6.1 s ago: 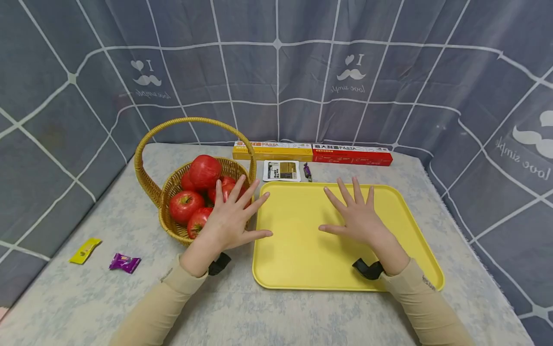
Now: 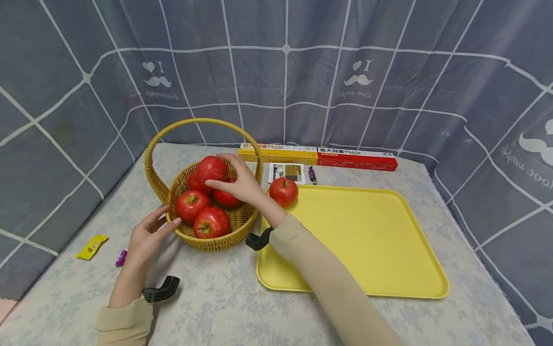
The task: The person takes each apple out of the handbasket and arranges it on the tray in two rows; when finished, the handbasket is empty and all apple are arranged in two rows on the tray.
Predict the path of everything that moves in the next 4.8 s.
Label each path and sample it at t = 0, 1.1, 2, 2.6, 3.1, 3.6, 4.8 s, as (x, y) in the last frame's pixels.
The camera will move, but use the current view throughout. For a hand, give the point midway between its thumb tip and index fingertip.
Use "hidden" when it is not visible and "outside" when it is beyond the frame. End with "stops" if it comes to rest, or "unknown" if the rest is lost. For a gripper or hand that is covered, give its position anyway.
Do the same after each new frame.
red apple: (213, 171) (217, 176) (317, 164) (334, 179) (336, 190) (338, 194) (339, 195)
right hand: (209, 168) (212, 170) (314, 159) (329, 176) (331, 188) (333, 190) (247, 192)

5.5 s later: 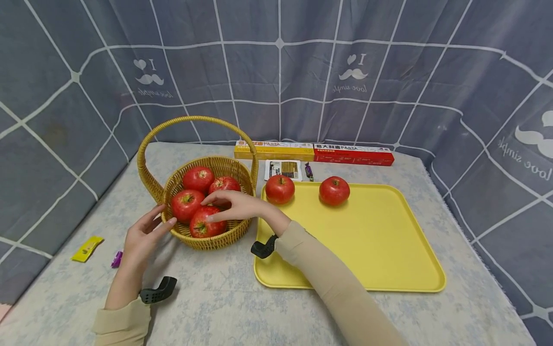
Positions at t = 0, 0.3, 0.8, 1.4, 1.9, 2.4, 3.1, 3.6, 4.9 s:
red apple: (207, 223) (207, 223) (212, 218) (290, 174) (349, 157) (374, 175) (384, 187) (389, 190) (389, 190)
right hand: (202, 213) (198, 217) (202, 211) (288, 161) (359, 145) (386, 167) (395, 179) (406, 174) (244, 175)

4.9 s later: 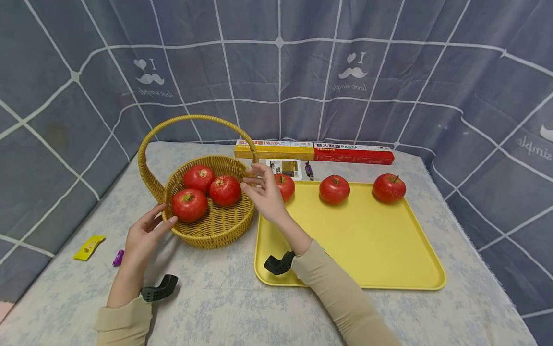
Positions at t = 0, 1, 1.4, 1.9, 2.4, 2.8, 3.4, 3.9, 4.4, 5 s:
red apple: (226, 190) (224, 190) (221, 195) (221, 206) (230, 200) (246, 197) (271, 236) (276, 250) (271, 259) (271, 259)
right hand: (244, 174) (215, 178) (211, 190) (209, 206) (222, 201) (239, 197) (267, 239) (273, 254) (254, 214) (182, 167)

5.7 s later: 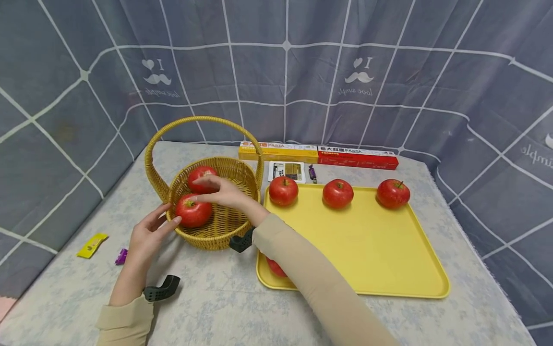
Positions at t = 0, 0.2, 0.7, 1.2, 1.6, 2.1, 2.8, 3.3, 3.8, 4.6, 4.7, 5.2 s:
red apple: (194, 210) (194, 210) (197, 216) (198, 220) (212, 212) (284, 207) (346, 245) (349, 254) stops
right hand: (190, 191) (189, 197) (190, 211) (192, 220) (204, 211) (277, 209) (341, 246) (345, 255) (321, 220) (211, 172) (201, 170) (188, 170)

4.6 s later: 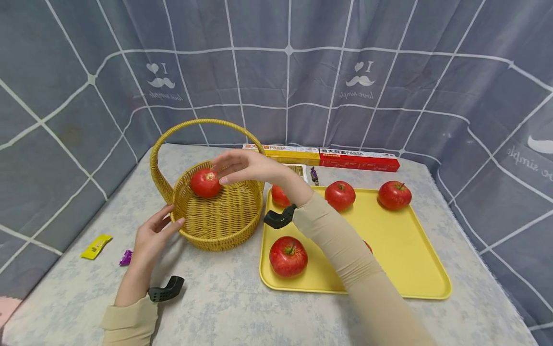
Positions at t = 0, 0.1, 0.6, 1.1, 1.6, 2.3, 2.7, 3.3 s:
red apple: (206, 184) (206, 184) (205, 184) (203, 185) (197, 202) (225, 214) (303, 211) (402, 232)
right hand: (215, 174) (206, 172) (192, 172) (193, 180) (186, 194) (216, 216) (296, 214) (394, 233)

